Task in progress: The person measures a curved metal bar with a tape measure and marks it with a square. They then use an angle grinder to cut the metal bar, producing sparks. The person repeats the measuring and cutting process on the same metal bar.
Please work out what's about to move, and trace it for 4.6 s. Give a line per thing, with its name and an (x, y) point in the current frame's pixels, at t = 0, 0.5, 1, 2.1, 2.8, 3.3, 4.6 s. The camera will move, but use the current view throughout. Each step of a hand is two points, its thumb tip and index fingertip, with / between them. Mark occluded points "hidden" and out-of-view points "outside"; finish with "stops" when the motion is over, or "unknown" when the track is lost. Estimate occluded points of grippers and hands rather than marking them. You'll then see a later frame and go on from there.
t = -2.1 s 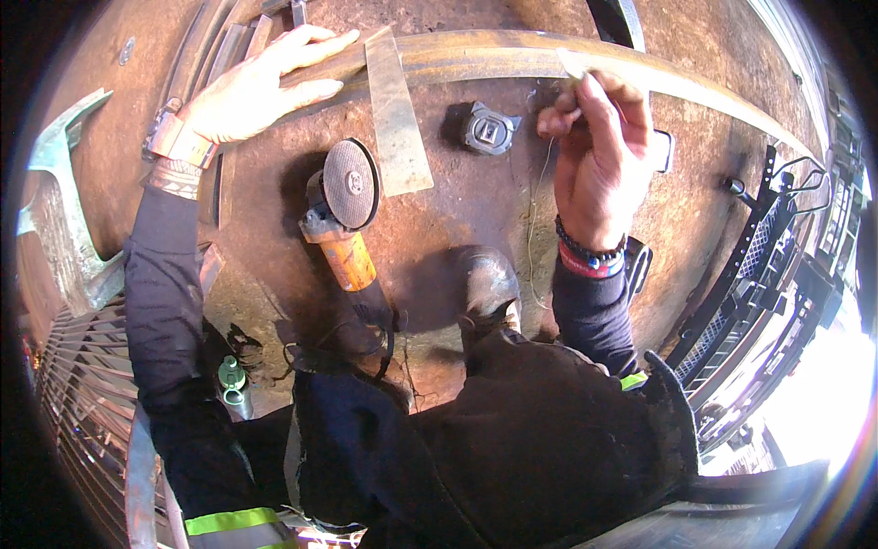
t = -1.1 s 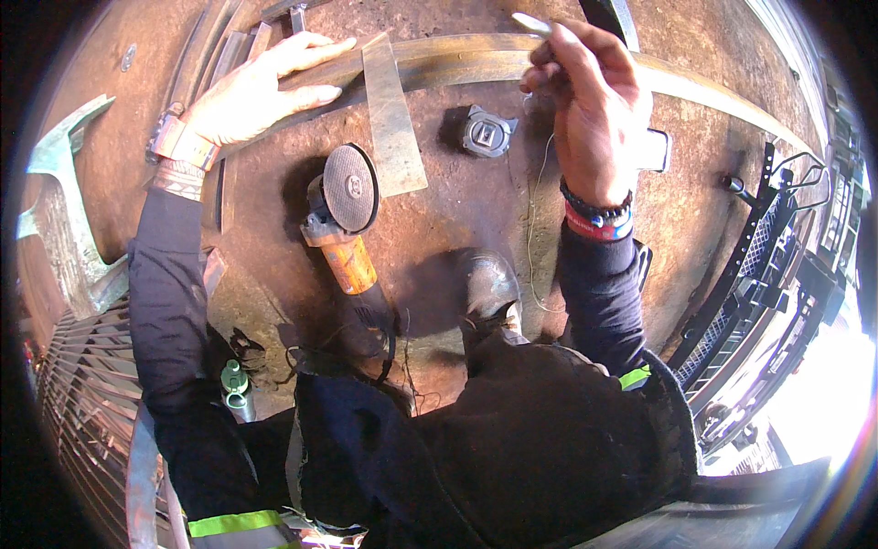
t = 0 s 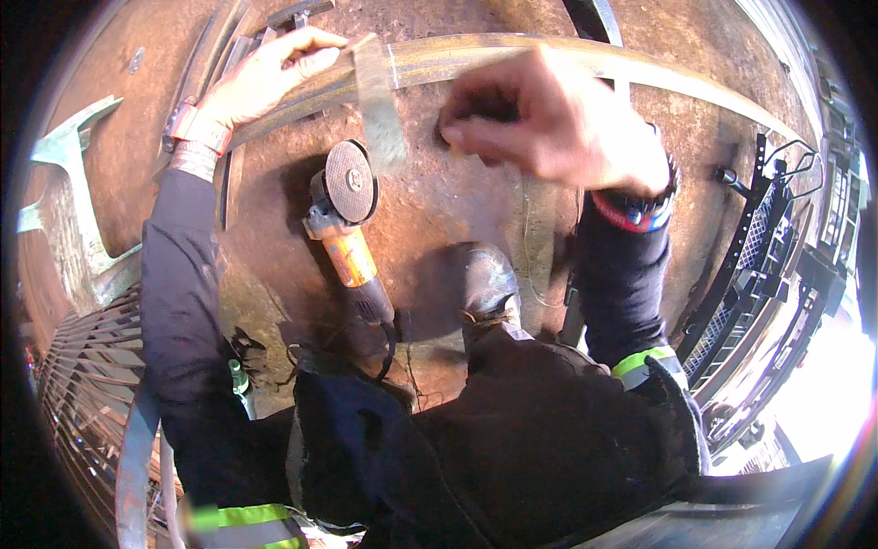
steel try square: (376, 99) (458, 184) (496, 191) (509, 234) stops
orange angle grinder: (348, 244) (348, 244) (357, 227) (696, 223) (568, 227) (558, 214) (559, 200)
long rusty metal bar: (508, 51) (508, 51) (508, 51) (508, 51) (559, 90) (540, 80) (544, 79)
left hand: (328, 67)/(338, 40) (395, 157)/(380, 107) (397, 273)/(353, 273) (359, 142)/(345, 56) (363, 124)/(363, 83) (352, 122)/(360, 75) (349, 123)/(358, 81)
right hand: (457, 135)/(459, 125) (498, 215)/(469, 182) (455, 244)/(474, 220) (646, 250)/(656, 213) (538, 265)/(568, 224) (525, 256)/(554, 210) (527, 241)/(560, 195)

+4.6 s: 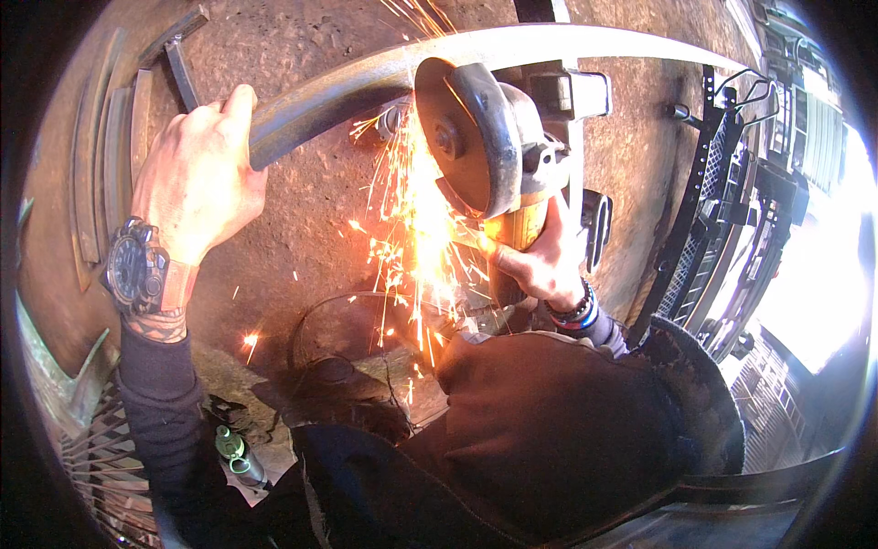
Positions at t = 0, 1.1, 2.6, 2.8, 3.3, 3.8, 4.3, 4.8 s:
orange angle grinder: (508, 181) (513, 174) (516, 160) (513, 156) (515, 149) (512, 139) (516, 156) (513, 143)
long rusty metal bar: (473, 48) (500, 44) (516, 43) (517, 43) (525, 45) (530, 45) (516, 43) (531, 43)
right hand: (483, 242)/(509, 177) (494, 239)/(516, 167) (497, 225)/(517, 152) (496, 223)/(517, 149) (497, 216)/(517, 145) (496, 207)/(517, 136) (498, 223)/(518, 150) (497, 210)/(519, 138)

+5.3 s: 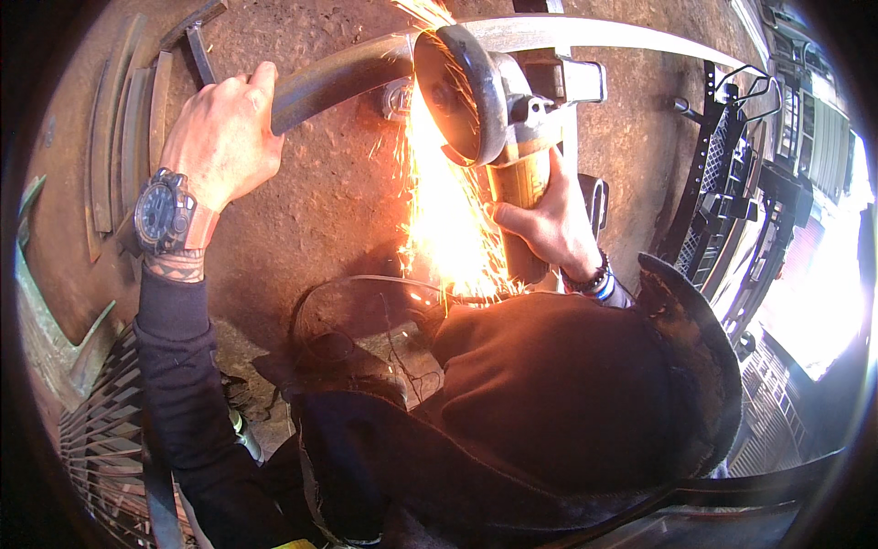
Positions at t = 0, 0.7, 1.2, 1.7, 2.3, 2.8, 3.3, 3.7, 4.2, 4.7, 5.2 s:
orange angle grinder: (509, 145) (509, 140) (507, 117) (512, 131) (513, 128) (510, 112) (514, 124) stops
long rusty metal bar: (497, 34) (503, 31) (527, 31) (515, 30) stops
right hand: (495, 203)/(513, 137) (496, 197)/(513, 134) (492, 176)/(512, 116) (496, 193)/(512, 130) (497, 191)/(515, 129) (493, 175)/(512, 117) (497, 185)/(515, 127) stops

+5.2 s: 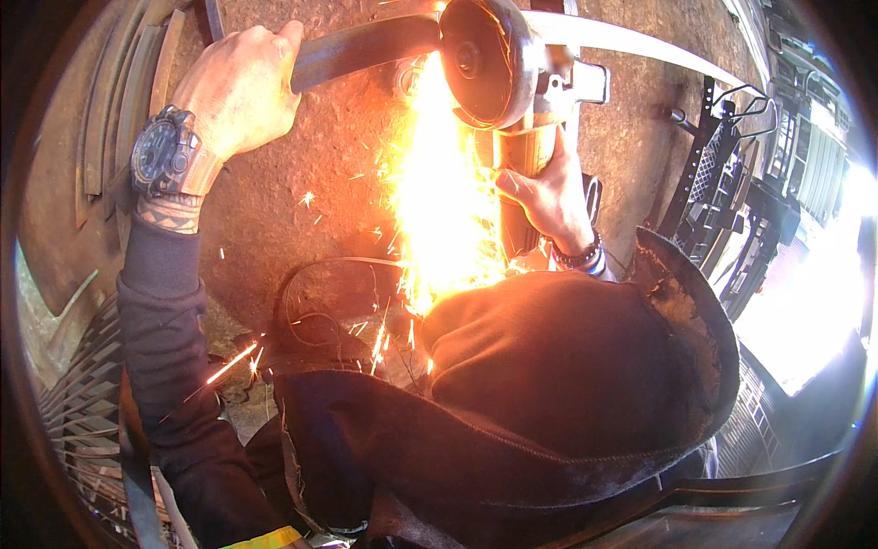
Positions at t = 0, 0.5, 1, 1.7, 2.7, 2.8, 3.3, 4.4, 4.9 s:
orange angle grinder: (517, 118) (517, 116) (517, 114) (518, 107) (536, 147) (528, 144) (517, 136) (532, 140) (532, 130)
left hand: (282, 85)/(285, 40) (283, 84)/(282, 48) (283, 84)/(281, 49) (283, 83)/(281, 48) (320, 98)/(293, 55) (316, 98)/(289, 60) (309, 97)/(276, 69) (302, 101)/(276, 78) (297, 104)/(273, 82)
right hand: (497, 171)/(518, 118) (496, 169)/(516, 119) (496, 167)/(516, 116) (497, 160)/(517, 105) (516, 209)/(541, 148) (506, 207)/(533, 153) (495, 201)/(522, 140) (513, 204)/(535, 144) (514, 194)/(536, 125)

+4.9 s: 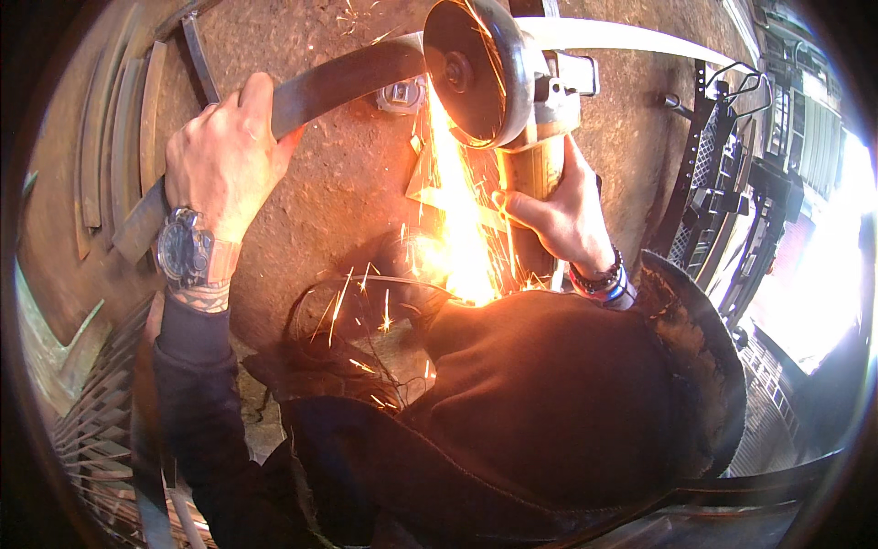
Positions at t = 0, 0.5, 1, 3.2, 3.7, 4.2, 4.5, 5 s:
orange angle grinder: (521, 130) (518, 116) (519, 105) (515, 117) (520, 115) (518, 127) stops
right hand: (508, 198)/(525, 125) (505, 181)/(520, 112) (505, 167)/(518, 103) (503, 175)/(521, 106) (503, 178)/(520, 111) (509, 186)/(524, 119) stops

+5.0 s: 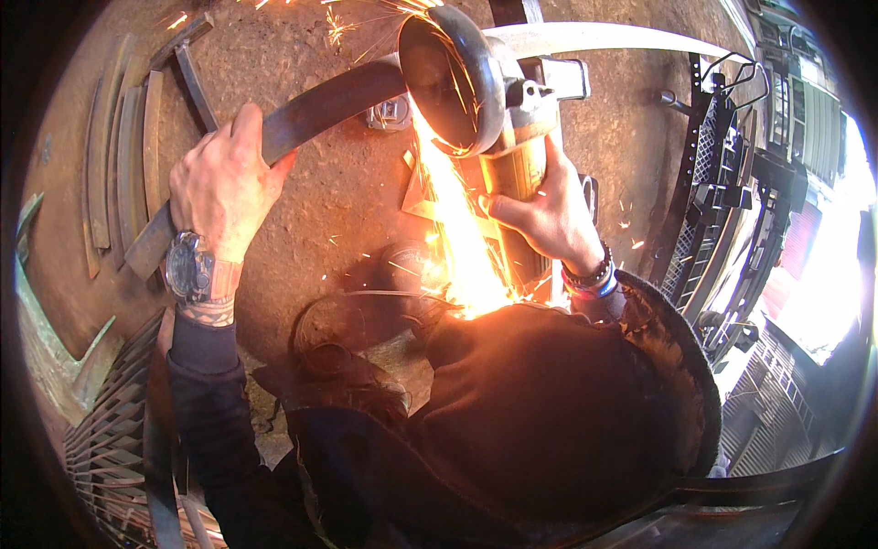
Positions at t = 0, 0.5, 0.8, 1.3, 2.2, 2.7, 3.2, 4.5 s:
orange angle grinder: (503, 139) (504, 147) (503, 144) (502, 146) (498, 139) (495, 141) (497, 143) (530, 150)
long rusty metal bar: (506, 40) (496, 42) (497, 41) (497, 41) (501, 41) (495, 41) (498, 43) (567, 26)
left hand: (276, 153)/(250, 131) (279, 148)/(250, 132) (279, 147)/(251, 128) (279, 151)/(251, 130) (277, 155)/(252, 130) (276, 157)/(251, 131) (276, 157)/(250, 132) (234, 124)/(235, 103)
right hand: (492, 196)/(507, 129) (489, 206)/(505, 139) (489, 202)/(506, 136) (485, 200)/(505, 135) (480, 195)/(501, 131) (479, 197)/(501, 132) (479, 197)/(500, 133) (510, 201)/(527, 156)

